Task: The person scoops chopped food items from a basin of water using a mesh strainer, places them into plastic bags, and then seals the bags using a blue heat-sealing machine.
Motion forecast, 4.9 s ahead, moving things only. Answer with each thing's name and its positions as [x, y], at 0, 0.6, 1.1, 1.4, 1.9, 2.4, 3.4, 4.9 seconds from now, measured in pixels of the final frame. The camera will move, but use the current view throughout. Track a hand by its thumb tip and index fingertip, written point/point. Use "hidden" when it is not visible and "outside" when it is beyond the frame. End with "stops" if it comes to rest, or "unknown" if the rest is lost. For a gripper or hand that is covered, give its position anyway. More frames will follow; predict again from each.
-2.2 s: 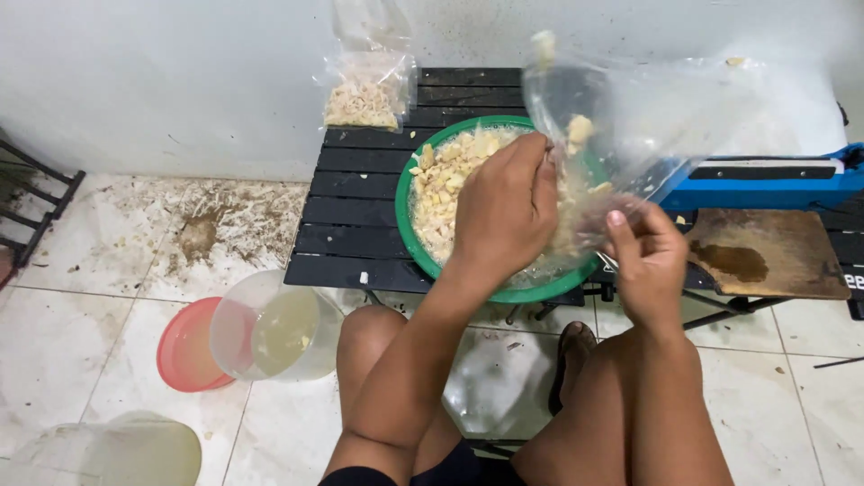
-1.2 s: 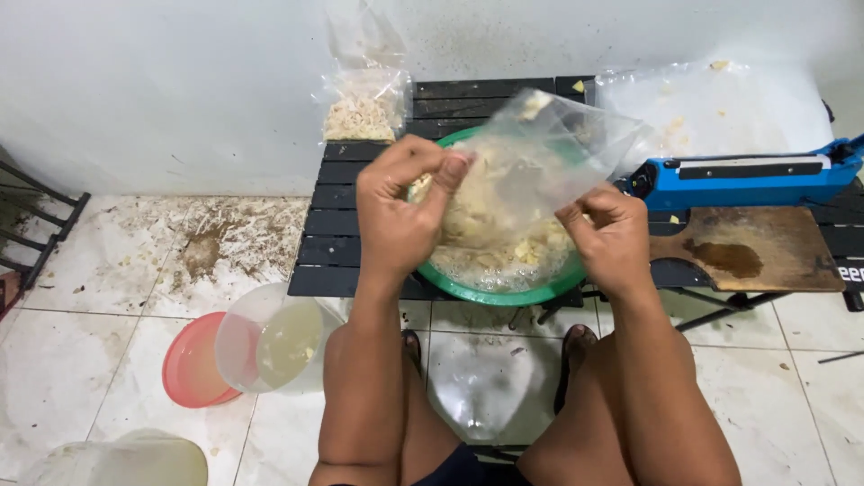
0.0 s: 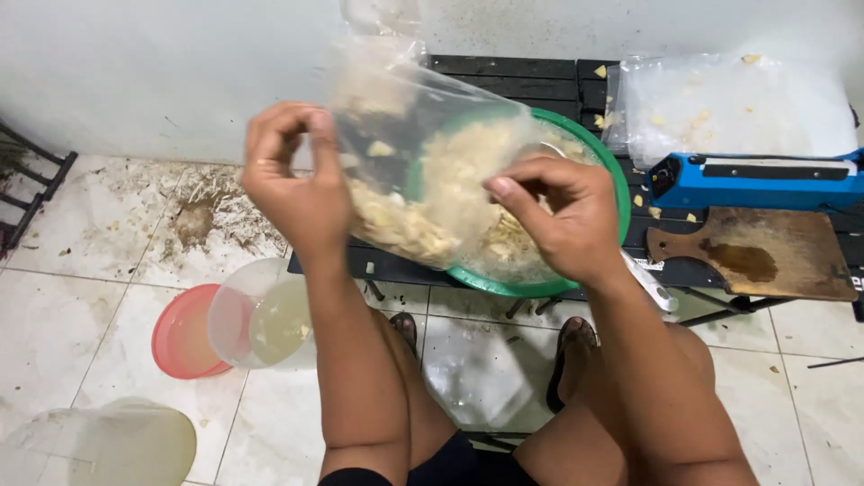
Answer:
clear plastic bag partly filled with chopped food: [421, 169] [400, 180] [394, 187] [396, 180] [395, 188] stops
long-handled metal mesh strainer: [578, 203] [578, 203] [578, 203] [578, 203] [578, 203] [578, 203] [555, 142] [572, 205]
left hand: [321, 112]/[325, 119] [357, 121]/[361, 110] [388, 154]/[381, 159] [364, 146]/[372, 148] [366, 147]/[371, 154] [366, 146]/[375, 153] [378, 145]/[382, 160] [375, 146]/[381, 160]
right hand: [489, 183]/[488, 185] [421, 227]/[417, 225] [422, 208]/[423, 204] [432, 178]/[428, 181] [434, 181]/[430, 193] [515, 185]/[525, 181] [650, 184]/[638, 184] [644, 230]/[642, 225]

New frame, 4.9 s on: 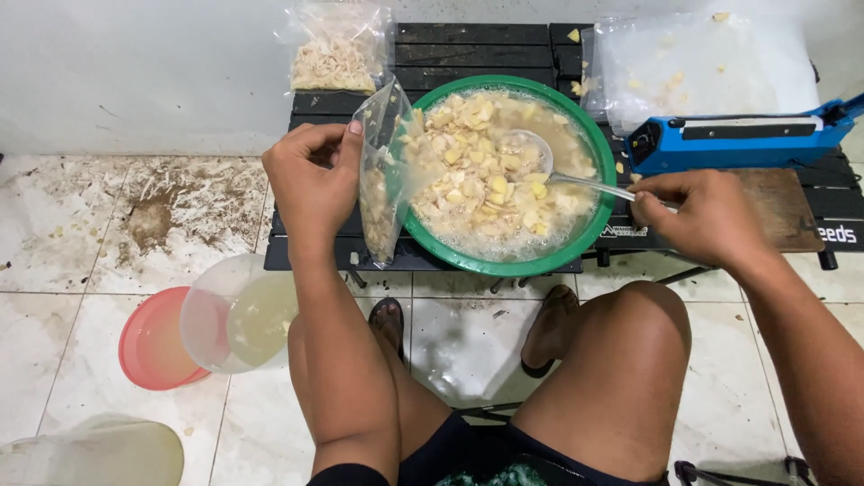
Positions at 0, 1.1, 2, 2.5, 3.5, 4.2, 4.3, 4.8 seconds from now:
long-handled metal mesh strainer: [562, 177] [552, 170] [563, 156] [574, 141] [566, 156] [557, 165] stops
right hand: [639, 198]/[634, 193] [643, 187]/[629, 187] [634, 195]/[634, 188] [643, 191]/[647, 180] [636, 191]/[631, 189] [626, 196]/[628, 194] [626, 192]/[630, 189] [633, 189]/[638, 185]

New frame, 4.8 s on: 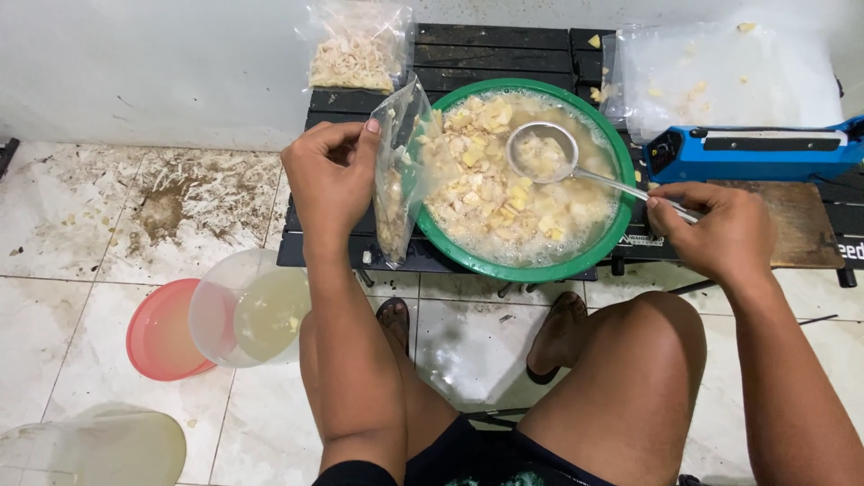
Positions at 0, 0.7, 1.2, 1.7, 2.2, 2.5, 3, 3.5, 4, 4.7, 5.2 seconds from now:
long-handled metal mesh strainer: [585, 174] [607, 130] [605, 133] [589, 163] [630, 118] [615, 119] [647, 99] [583, 150] [593, 146] [582, 155] [619, 127]
right hand: [653, 198]/[658, 195] [687, 175]/[692, 166] [674, 186]/[679, 174] [655, 204]/[660, 194] [695, 184]/[699, 176] [686, 182]/[691, 170] [705, 170]/[712, 165] [641, 200]/[647, 199] [649, 199]/[658, 193] [637, 204]/[647, 196] [666, 196]/[674, 197]

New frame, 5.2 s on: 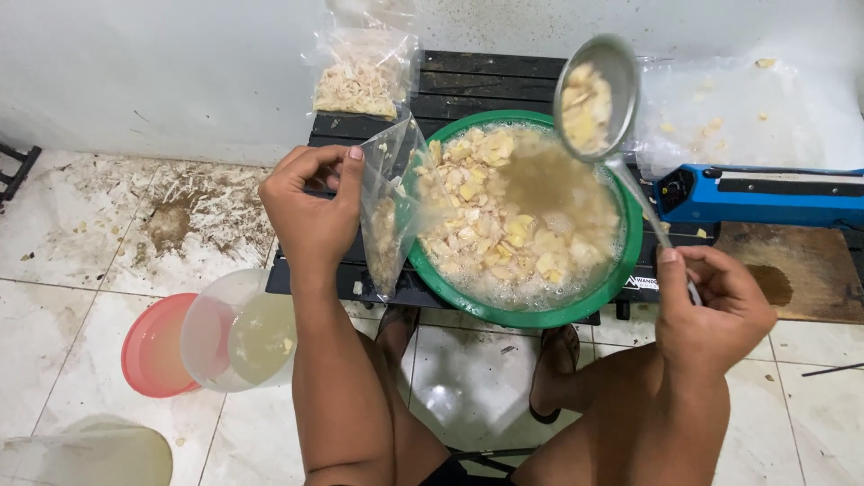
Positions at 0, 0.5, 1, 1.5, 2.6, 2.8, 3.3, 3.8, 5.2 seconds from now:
clear plastic bag partly filled with chopped food: [391, 205] [390, 203] [391, 203] [392, 205] [345, 224] [333, 224] [333, 228] [340, 230] [331, 232]
long-handled metal mesh strainer: [621, 170] [585, 192] [576, 193] [562, 199] [432, 189] [393, 184] [407, 191] [416, 197] [452, 175]
left hand: [355, 150]/[360, 157] [355, 151]/[360, 156] [356, 153]/[362, 160] [355, 152]/[359, 151] [319, 183]/[325, 186] [300, 182]/[311, 188] [323, 192]/[326, 193] [335, 193]/[335, 199] [325, 198]/[330, 203]
right hand: [671, 247]/[680, 249] [642, 251]/[649, 247] [634, 248]/[642, 246] [616, 252]/[623, 252] [529, 201]/[546, 190] [484, 151]/[491, 168] [497, 154]/[495, 173] [516, 168]/[504, 183] [568, 162]/[562, 163]

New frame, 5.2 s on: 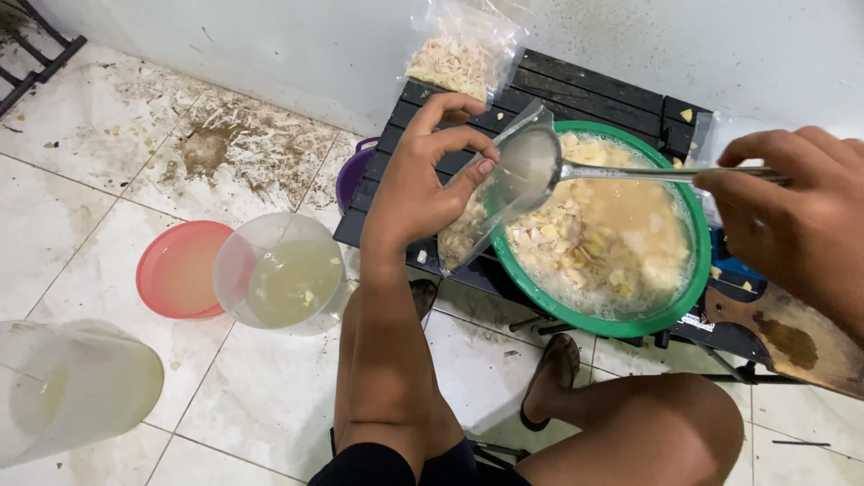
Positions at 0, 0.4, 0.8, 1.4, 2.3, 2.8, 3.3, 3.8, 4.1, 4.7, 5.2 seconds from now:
long-handled metal mesh strainer: [581, 170] [565, 172] [562, 182] [568, 172] [578, 176] [578, 154] [575, 167] [522, 192] [543, 178] [563, 168] [564, 166]
left hand: [493, 159]/[495, 165] [490, 159]/[493, 164] [492, 159]/[495, 164] [493, 158]/[495, 165] [493, 158]/[494, 166] [497, 160]/[497, 166] [491, 156]/[494, 160] [470, 160]/[479, 162] [478, 160]/[485, 162] [492, 163]/[495, 166] [493, 163]/[496, 167]
right hand: [708, 185]/[704, 184] [683, 194]/[680, 182] [694, 213]/[676, 199] [688, 208]/[677, 183] [703, 198]/[693, 195] [716, 178]/[704, 168] [721, 188]/[712, 181] [628, 182]/[633, 189] [692, 201]/[668, 199] [695, 202]/[668, 196] [697, 184]/[694, 190]

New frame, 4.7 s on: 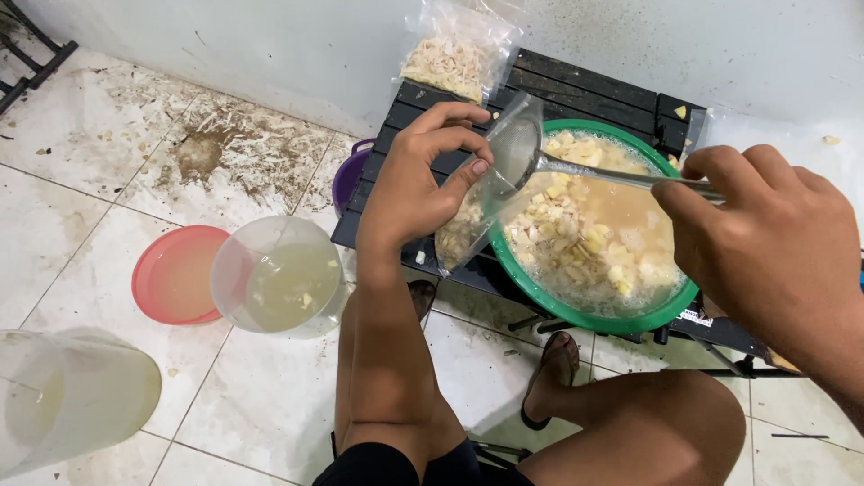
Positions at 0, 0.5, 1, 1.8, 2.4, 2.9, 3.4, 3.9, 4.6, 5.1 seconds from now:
long-handled metal mesh strainer: [560, 165] [561, 163] [573, 147] [543, 188] [581, 147] [546, 157] [697, 186] [618, 157] [644, 209] [670, 233]
left hand: [489, 161]/[492, 164] [490, 161]/[493, 165] [489, 161]/[491, 166] [486, 163]/[491, 170] [485, 160]/[487, 167] [468, 159]/[472, 155] [477, 153]/[482, 158] [480, 193]/[456, 143] [470, 279]/[423, 236] [478, 251]/[436, 213]
right hand: [692, 197]/[665, 191] [694, 178]/[691, 185] [706, 166]/[704, 158] [664, 205]/[651, 199] [718, 132]/[709, 134] [672, 159]/[666, 147] [803, 259]/[802, 262] [682, 213]/[681, 206] [720, 264]/[711, 259] [709, 305]/[714, 291]

